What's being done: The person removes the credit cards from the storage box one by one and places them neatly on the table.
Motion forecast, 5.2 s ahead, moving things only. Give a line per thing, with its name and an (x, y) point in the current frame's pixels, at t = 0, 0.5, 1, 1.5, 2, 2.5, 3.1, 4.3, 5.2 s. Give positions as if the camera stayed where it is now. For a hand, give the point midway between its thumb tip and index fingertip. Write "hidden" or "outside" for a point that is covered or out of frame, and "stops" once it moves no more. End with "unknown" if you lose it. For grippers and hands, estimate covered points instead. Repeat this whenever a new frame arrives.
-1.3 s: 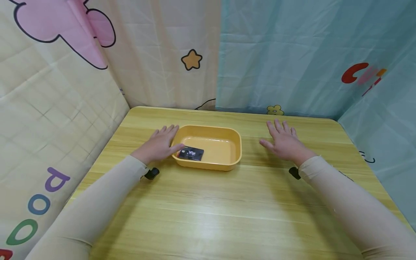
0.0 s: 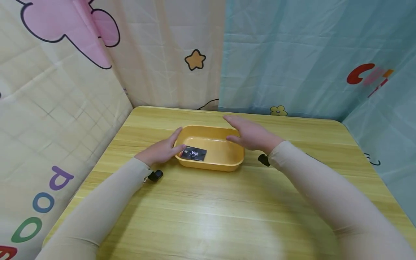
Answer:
right hand: (223, 128) (204, 133) (196, 142) (194, 149) (191, 154) (191, 153) (190, 153) (193, 153) (195, 153)

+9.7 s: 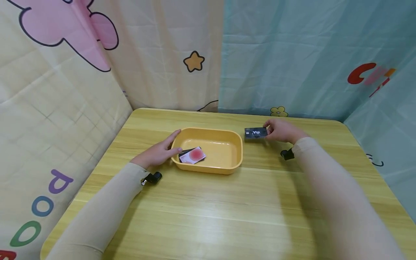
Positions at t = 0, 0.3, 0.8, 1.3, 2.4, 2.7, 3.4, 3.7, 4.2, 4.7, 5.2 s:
black VIP card: (256, 132) (258, 138) (260, 141) stops
right hand: (264, 134) (266, 139) (266, 142) (265, 143) (264, 143) (264, 143) (264, 144) (265, 138) (239, 120) (213, 129) (199, 142)

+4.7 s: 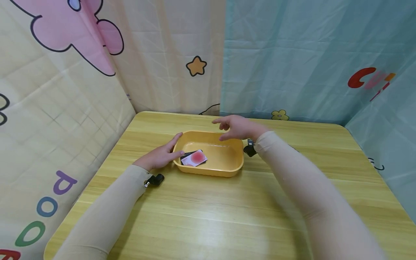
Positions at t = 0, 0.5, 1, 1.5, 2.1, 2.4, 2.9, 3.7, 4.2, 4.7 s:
pink and white card: (194, 158) (194, 158) (194, 158) (194, 159) (194, 159) (194, 159) (194, 158) (194, 158) (195, 156) (201, 148)
right hand: (214, 132) (200, 144) (197, 154) (199, 157) (200, 159) (200, 159) (200, 158) (200, 157) (200, 153) (207, 145)

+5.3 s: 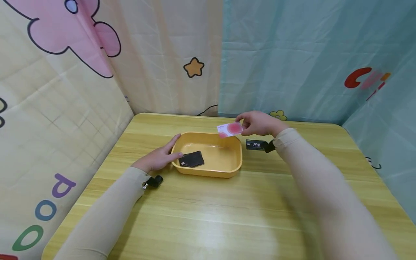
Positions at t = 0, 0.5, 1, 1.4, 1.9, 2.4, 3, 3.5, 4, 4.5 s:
pink and white card: (230, 129) (265, 130) (282, 141) (283, 146) stops
right hand: (238, 129) (273, 131) (291, 142) (291, 147) stops

